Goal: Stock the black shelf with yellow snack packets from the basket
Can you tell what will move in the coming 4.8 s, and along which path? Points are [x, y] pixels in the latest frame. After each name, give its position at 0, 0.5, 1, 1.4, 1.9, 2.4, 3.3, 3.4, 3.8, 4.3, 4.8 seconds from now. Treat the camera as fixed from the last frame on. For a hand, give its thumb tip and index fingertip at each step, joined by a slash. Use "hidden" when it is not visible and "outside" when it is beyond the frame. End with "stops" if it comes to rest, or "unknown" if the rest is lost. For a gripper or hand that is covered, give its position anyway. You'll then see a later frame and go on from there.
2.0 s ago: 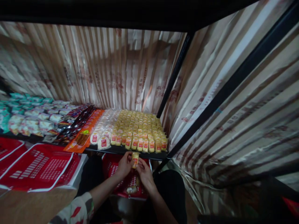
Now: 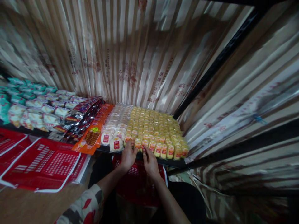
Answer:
left hand: [135, 148]/[134, 143] [137, 147]/[137, 147] [139, 147]/[139, 148] [137, 150]/[141, 148] [127, 152]/[130, 143] [128, 146]/[130, 138] [130, 150]/[132, 140] [130, 150]/[133, 141] [131, 150]/[134, 141] [133, 148]/[136, 140] [133, 148]/[135, 140]
right hand: [144, 152]/[143, 146] [147, 154]/[144, 146] [146, 153]/[144, 145] [142, 153]/[139, 145] [140, 154]/[137, 144] [140, 154]/[138, 144] [141, 155]/[137, 145] [141, 154]/[136, 144] [140, 145]/[136, 138] [142, 151]/[138, 143] [143, 151]/[141, 142]

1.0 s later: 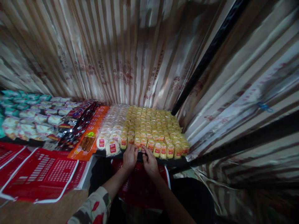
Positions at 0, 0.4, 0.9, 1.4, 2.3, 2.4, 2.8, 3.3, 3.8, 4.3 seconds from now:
left hand: [136, 149]/[137, 150] [134, 152]/[138, 150] [124, 155]/[127, 145] [125, 149]/[126, 140] [127, 152]/[129, 142] stops
right hand: [144, 155]/[141, 146] [139, 155]/[136, 147] [137, 156]/[134, 146] [138, 156]/[135, 145] [138, 157]/[134, 147] [138, 156]/[133, 147] [136, 147]/[131, 140] [139, 153]/[134, 144] [140, 153]/[137, 143] [137, 155]/[135, 145]

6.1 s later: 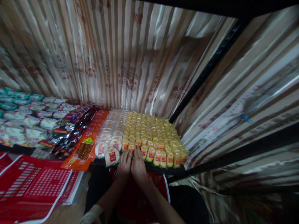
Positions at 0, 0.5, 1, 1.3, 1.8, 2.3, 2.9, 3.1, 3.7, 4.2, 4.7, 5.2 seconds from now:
left hand: [131, 159]/[132, 150] [128, 160]/[132, 151] [133, 161]/[136, 153] [140, 151]/[145, 145] [141, 150]/[144, 143] [142, 157]/[145, 151] [142, 164]/[145, 153] [142, 164]/[146, 152] stops
right hand: [134, 159]/[134, 146] [137, 164]/[137, 150] [142, 168]/[142, 155] [143, 167]/[144, 154] [142, 164]/[142, 151] [142, 161]/[140, 153] [152, 152]/[147, 143] [149, 146]/[145, 141] [147, 138]/[143, 135] [145, 133]/[142, 131] [156, 139]/[152, 134] [156, 147]/[151, 144]

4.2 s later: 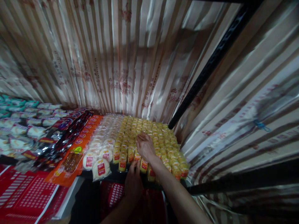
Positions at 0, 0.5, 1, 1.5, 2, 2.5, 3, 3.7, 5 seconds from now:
left hand: [135, 176]/[139, 161] [136, 175]/[139, 161] [136, 177]/[139, 162] [136, 176]/[139, 161] [138, 166]/[143, 162] [146, 142]/[147, 140] [148, 136]/[149, 132] [152, 130]/[149, 127] [153, 176]/[157, 165]
right hand: [137, 141]/[135, 139] [148, 149]/[144, 143] [147, 159]/[143, 155] [144, 158]/[143, 154] [145, 160]/[143, 154] [143, 159]/[143, 154] [144, 159]/[143, 154] [144, 159]/[143, 154] [163, 165]/[156, 157]

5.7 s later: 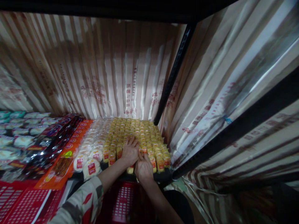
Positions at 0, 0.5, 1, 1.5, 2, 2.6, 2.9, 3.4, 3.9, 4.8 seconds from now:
left hand: [139, 150]/[140, 144] [141, 141]/[140, 135] [144, 139]/[141, 133] [144, 134]/[140, 129] [143, 129]/[140, 126] [142, 128]/[141, 124] [139, 134]/[141, 130] [136, 148]/[140, 145] [143, 149]/[144, 146] [144, 134]/[145, 133]
right hand: [138, 160]/[135, 156] [138, 159]/[134, 154] [139, 162]/[135, 154] [138, 161]/[135, 154] [138, 162]/[135, 154] [137, 162]/[134, 154] [139, 162]/[135, 153] [143, 159]/[141, 151] stops

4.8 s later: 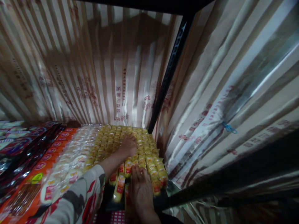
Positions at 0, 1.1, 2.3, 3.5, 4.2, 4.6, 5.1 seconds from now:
left hand: [137, 144]/[137, 143] [131, 151]/[137, 151] [139, 169]/[141, 167] [142, 153]/[142, 148] [143, 145]/[142, 139] [139, 141]/[141, 136] [141, 153]/[146, 153]
right hand: [134, 182]/[133, 167] [137, 178]/[135, 168] [137, 187]/[140, 175] [138, 185]/[139, 173] stops

